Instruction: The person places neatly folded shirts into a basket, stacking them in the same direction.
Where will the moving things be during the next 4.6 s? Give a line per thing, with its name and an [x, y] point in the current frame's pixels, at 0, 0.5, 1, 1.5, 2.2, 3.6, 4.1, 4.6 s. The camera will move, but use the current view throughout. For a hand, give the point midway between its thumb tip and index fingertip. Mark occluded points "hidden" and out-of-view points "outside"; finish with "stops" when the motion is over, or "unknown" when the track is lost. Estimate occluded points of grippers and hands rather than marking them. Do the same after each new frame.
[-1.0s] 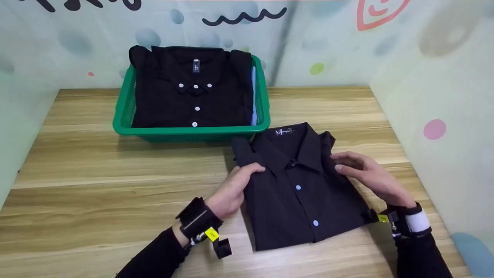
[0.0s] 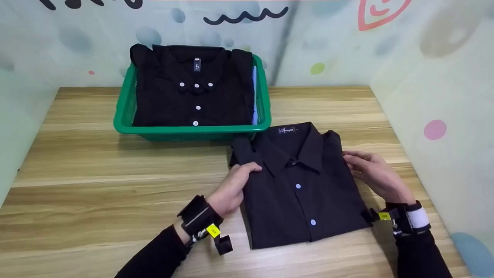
left hand: [257, 161] [261, 162] [262, 163] [263, 165] [263, 166] [272, 168] [269, 164] [269, 162]
right hand: [340, 151] [330, 164] [320, 166] [320, 165] [321, 165] [329, 158] [333, 156] [335, 154]

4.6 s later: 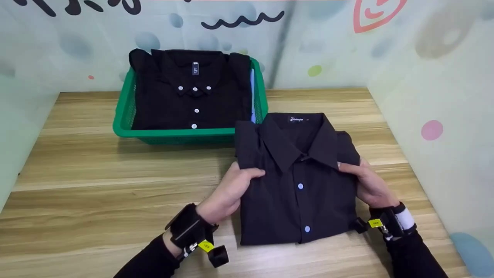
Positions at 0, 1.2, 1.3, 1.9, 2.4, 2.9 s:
folded dark shirt with light blue buttons: [299, 182] [289, 171] [287, 170] [272, 153] [231, 129] hidden
left hand: [266, 164] [248, 151] [244, 149] [214, 130] [174, 103] unknown
right hand: [332, 155] [330, 147] [327, 146] [316, 128] [276, 104] unknown

